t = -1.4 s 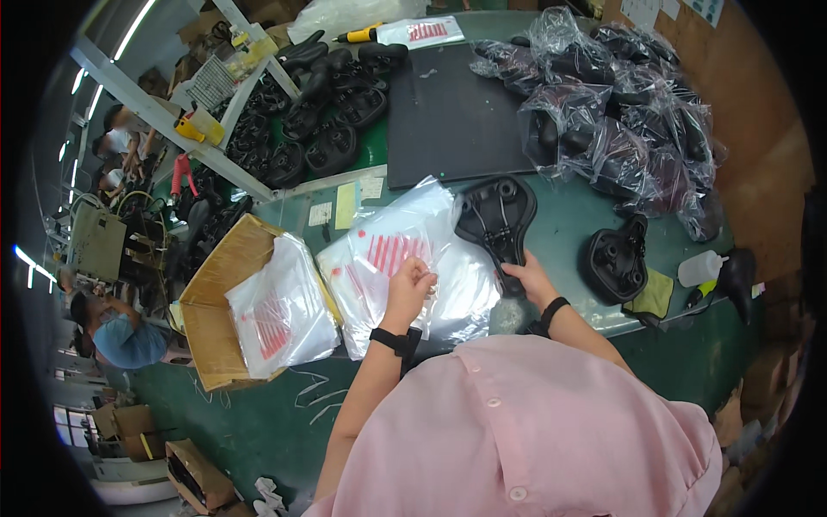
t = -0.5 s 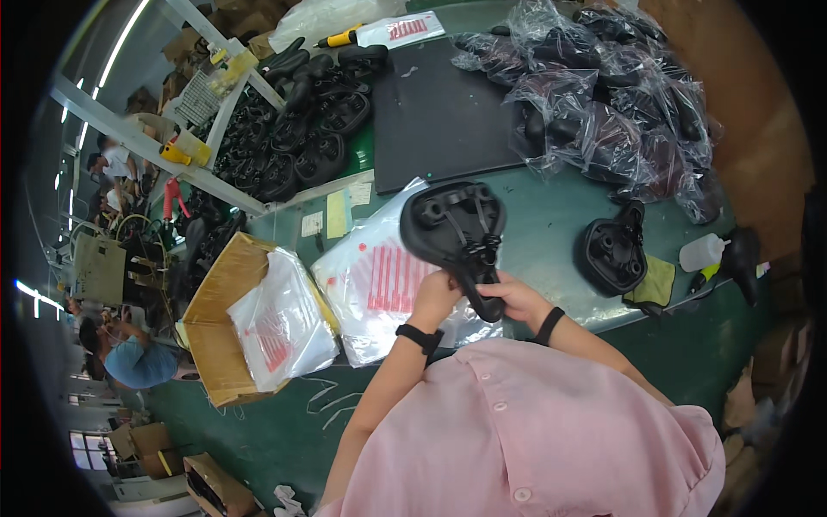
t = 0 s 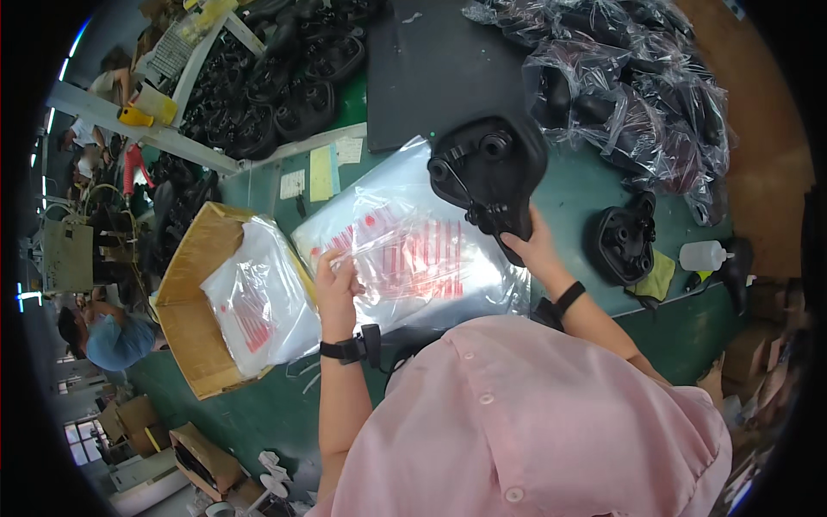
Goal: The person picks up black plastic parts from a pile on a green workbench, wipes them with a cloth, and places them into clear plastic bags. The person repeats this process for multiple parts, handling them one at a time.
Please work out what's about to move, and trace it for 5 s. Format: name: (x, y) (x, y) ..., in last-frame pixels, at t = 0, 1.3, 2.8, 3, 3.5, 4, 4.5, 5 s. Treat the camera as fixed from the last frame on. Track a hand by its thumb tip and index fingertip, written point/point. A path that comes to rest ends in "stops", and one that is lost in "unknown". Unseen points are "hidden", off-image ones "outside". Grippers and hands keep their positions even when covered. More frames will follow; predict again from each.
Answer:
black bicycle saddle: (305, 109) (305, 109) (541, 190) (541, 197) (540, 195) (465, 189) (450, 200) (407, 244)
clear plastic bag with red print: hidden (421, 257) (416, 253) (408, 251) (397, 254) (391, 253) (400, 270) (398, 269)
left hand: (348, 259)/(350, 252) (413, 278)/(416, 270) (404, 260)/(385, 229) (433, 241)/(421, 221) (468, 239)/(467, 243) (444, 258)/(437, 262) (341, 265)/(338, 263) (345, 246)/(352, 239)
right hand: (504, 237)/(511, 209) (477, 25)/(461, 33) (557, 239)/(560, 223) (554, 238)/(551, 234) (545, 237)/(540, 237) (488, 249)/(476, 235) (466, 252)/(471, 229) (472, 264)/(458, 235)

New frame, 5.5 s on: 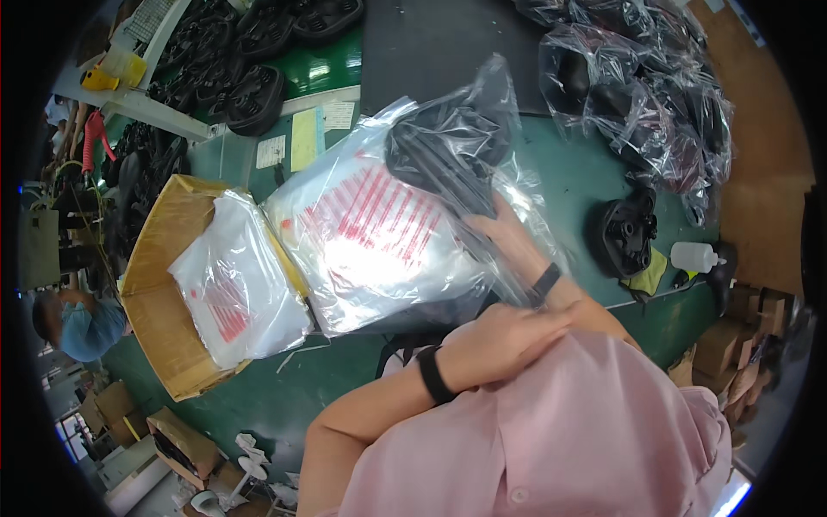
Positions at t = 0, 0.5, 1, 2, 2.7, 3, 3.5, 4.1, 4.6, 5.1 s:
black bicycle saddle: (448, 153) (567, 15) hidden hidden hidden hidden hidden hidden hidden hidden
black bicycle saddle: (255, 100) (255, 100) (266, 100) (509, 133) (487, 127) (447, 195) (459, 169) (411, 215) (457, 147) hidden
clear plastic bag with red print: (478, 181) (573, 22) hidden hidden hidden hidden hidden hidden hidden hidden
clear plastic bag with red print: hidden hidden (389, 232) (381, 216) (379, 217) (384, 234) (404, 246) (423, 247) (478, 173) hidden
left hand: (547, 339)/(567, 317) (396, 250)/(401, 242) (404, 264)/(410, 260) (462, 267)/(455, 251) (425, 249)/(422, 245) (446, 249)/(445, 244) (330, 225)/(335, 223) (399, 236)/(403, 221) (506, 273)/(521, 244) (415, 267)/(409, 237)
right hand: (466, 220)/(469, 195) outside (294, 87)/(311, 78) (544, 148)/(557, 120) (502, 174)/(495, 162) (482, 266)/(468, 233) (476, 230)/(481, 197) (475, 249)/(464, 225) (508, 197)/(502, 171) (385, 9)/(389, 9)

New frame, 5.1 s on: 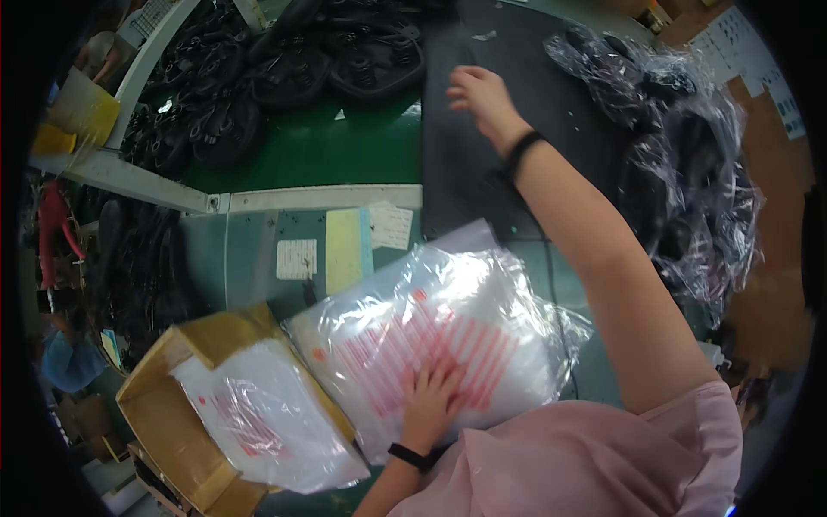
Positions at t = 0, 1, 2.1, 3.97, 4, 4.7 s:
black bicycle saddle: (375, 58) (358, 95) (487, 299) (544, 357) (529, 352) (496, 406)
clear plastic bag with red print: (439, 349) (439, 349) (439, 349) (425, 359) (420, 357) (444, 370)
left hand: (465, 398)/(461, 369) (469, 396)/(466, 377) (562, 416)/(583, 365) (504, 375)/(503, 369) (499, 374)/(497, 369) (412, 388)/(425, 389)
right hand: (458, 74)/(457, 72) (392, 101)/(387, 66) (552, 328)/(504, 354) (550, 404)/(531, 370) (539, 399)/(524, 363) (539, 404)/(544, 381)

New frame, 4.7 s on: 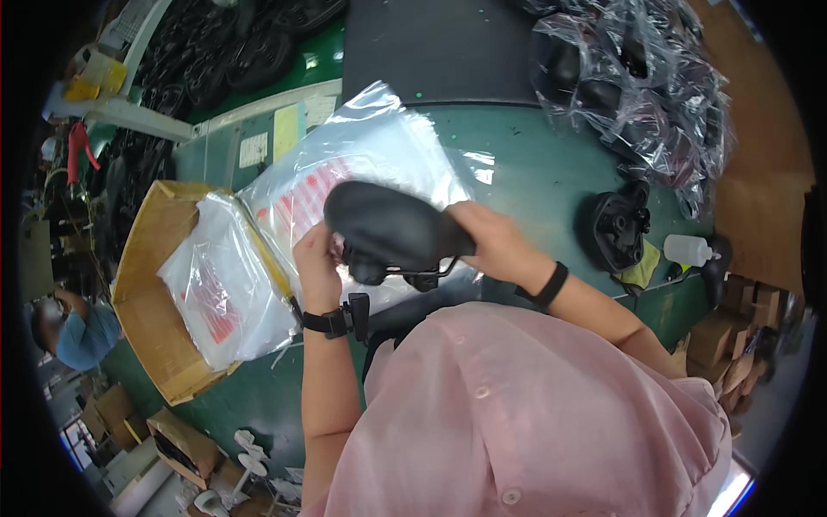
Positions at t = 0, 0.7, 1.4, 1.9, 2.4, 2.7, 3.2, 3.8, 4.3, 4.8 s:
black bicycle saddle: (394, 230) (490, 103) hidden hidden hidden hidden hidden hidden hidden hidden
black bicycle saddle: (262, 58) (262, 58) (260, 56) (316, 188) (475, 206) (523, 220) (532, 177) (525, 181) (480, 186) (452, 181)
clear plastic bag with red print: (381, 239) (508, 130) hidden hidden hidden hidden hidden hidden hidden hidden
clear plastic bag with red print: hidden hidden (381, 227) (381, 227) (381, 227) (381, 227) (375, 214) (369, 214) (367, 214) (365, 227)
left hand: (326, 225)/(340, 228) (532, 312)/(554, 281) (387, 249)/(395, 242) (285, 239)/(300, 211) (461, 233)/(406, 109) (428, 180)/(413, 144) (443, 246)/(433, 213) (421, 235)/(415, 240) (438, 239)/(438, 239) (428, 242)/(429, 243)
right hand: (459, 250)/(450, 213) (539, 135)/(537, 128) (294, 42)/(314, 49) (380, 207)/(376, 153) (519, 231)/(472, 260) (555, 247)/(528, 248) (528, 227)/(564, 182) (530, 215)/(523, 213) (504, 249)/(484, 230) (462, 227)/(456, 216)

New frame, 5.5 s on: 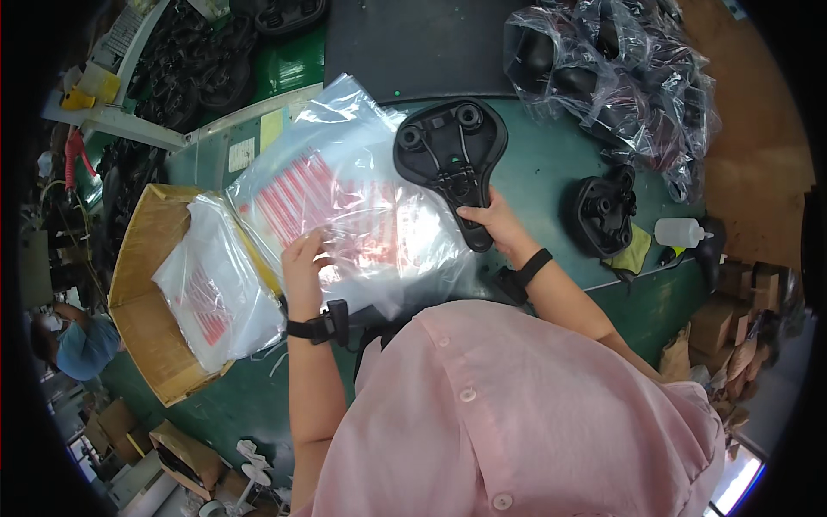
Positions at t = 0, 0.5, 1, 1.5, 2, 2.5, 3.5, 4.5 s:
black bicycle saddle: (452, 158) (434, 168) (457, 161) (425, 214) (438, 206) (449, 175) hidden hidden
clear plastic bag with red print: (375, 233) (392, 252) (416, 250) (434, 245) (446, 183) (476, 175) hidden hidden
stack of clear plastic bags with red print: (323, 194) (323, 194) (323, 194) (323, 194) (323, 194) (323, 194) (358, 190) (362, 213)
left hand: (323, 233)/(332, 230) (397, 232)/(397, 227) (346, 234)/(344, 240) (356, 204)/(375, 209) (433, 257)/(438, 232) (563, 275)/(568, 266) (290, 170)/(265, 146) (396, 141)/(384, 127)
right hand: (458, 211)/(462, 189) (467, 246)/(458, 209) (470, 213)/(470, 191) (490, 244)/(492, 206) (470, 253)/(466, 231) (489, 221)/(501, 182) (410, 179)/(419, 156) (434, 201)/(440, 192)

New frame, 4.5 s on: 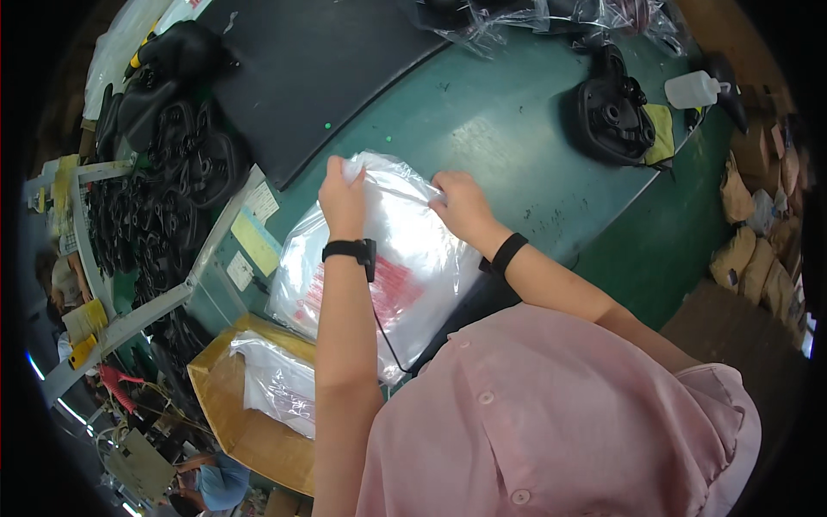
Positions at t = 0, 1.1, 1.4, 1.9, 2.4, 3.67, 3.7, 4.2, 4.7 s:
black bicycle saddle: (211, 163) (211, 163) (211, 163) (211, 163) (211, 163) (222, 159) (222, 161) (190, 168) (483, 254)
stack of clear plastic bags with red print: (375, 265) (369, 264) (376, 257) (391, 251) (357, 279) (341, 244) (341, 244) (334, 258) (336, 278)
left hand: (361, 168)/(341, 162) (418, 171)/(414, 186) (409, 163)/(405, 184) (311, 162)/(302, 167) (394, 167)/(387, 185) (236, 182)/(242, 195) (235, 182)/(240, 195) (198, 214)/(202, 211) (425, 248)/(414, 210)
right hand: (436, 201)/(436, 188) (400, 165)/(397, 176) (395, 151)/(400, 170) (436, 181)/(439, 169) (401, 179)/(397, 195) (402, 197)/(359, 165) (400, 210)/(358, 181) (414, 194)/(390, 163) (572, 254)/(513, 233)

